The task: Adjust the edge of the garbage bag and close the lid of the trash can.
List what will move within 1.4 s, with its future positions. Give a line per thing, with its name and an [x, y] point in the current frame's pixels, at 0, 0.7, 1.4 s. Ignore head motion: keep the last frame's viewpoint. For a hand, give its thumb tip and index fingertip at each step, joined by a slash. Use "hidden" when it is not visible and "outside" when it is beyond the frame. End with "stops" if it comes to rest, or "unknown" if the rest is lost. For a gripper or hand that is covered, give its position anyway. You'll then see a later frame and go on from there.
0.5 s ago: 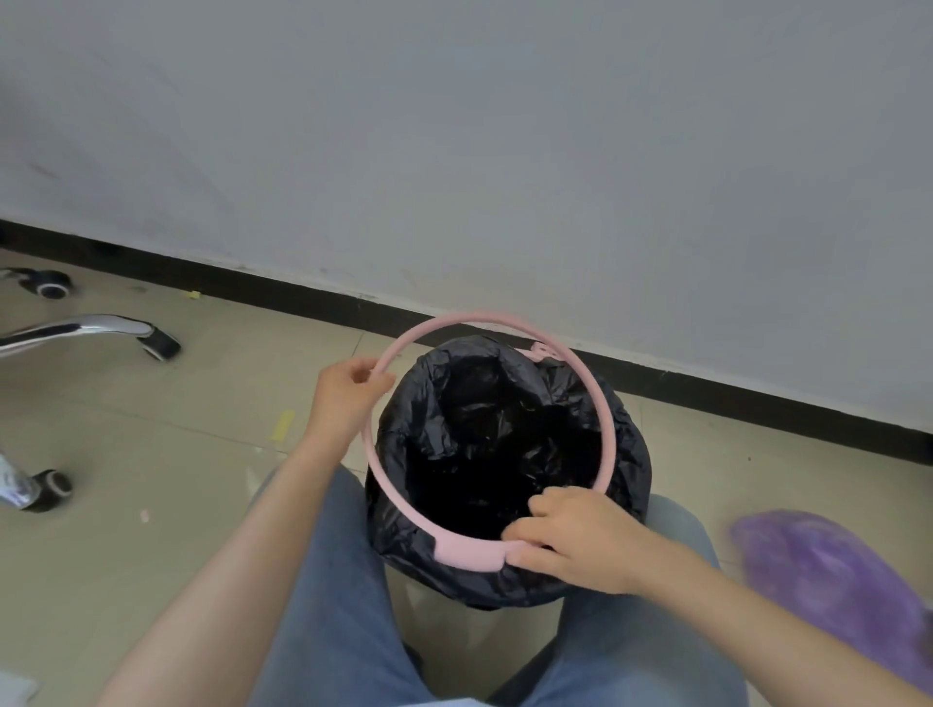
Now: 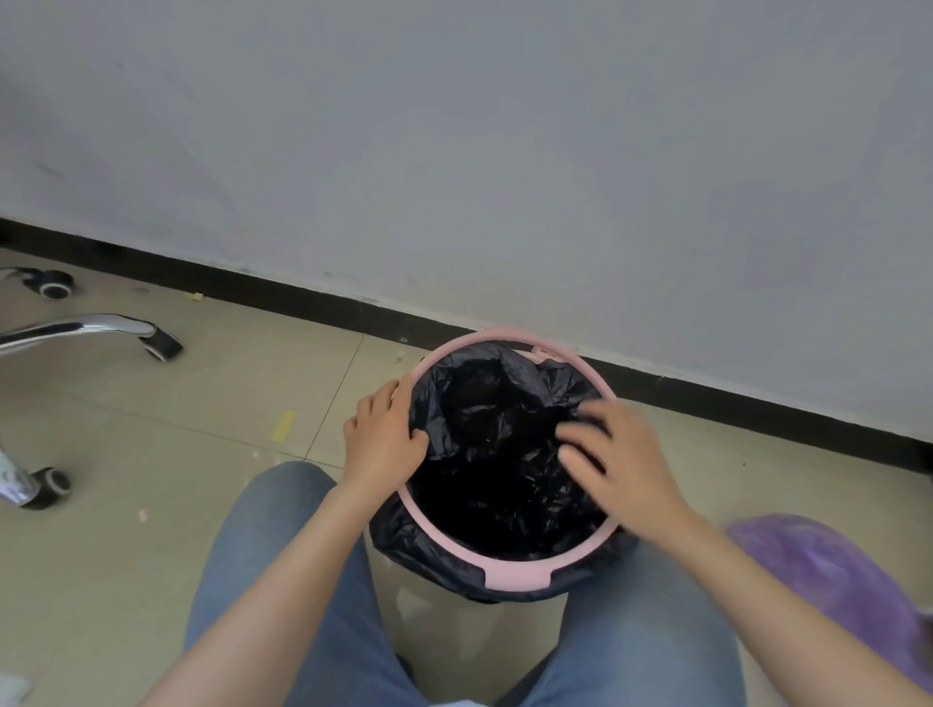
pink trash can rim ring: [510, 456] [507, 481] [502, 486]
left hand: [414, 425]/[404, 376] [421, 389]/[433, 356] [429, 416]/[391, 374]
right hand: [556, 440]/[557, 429] [518, 379]/[513, 340] [541, 401]/[557, 349]

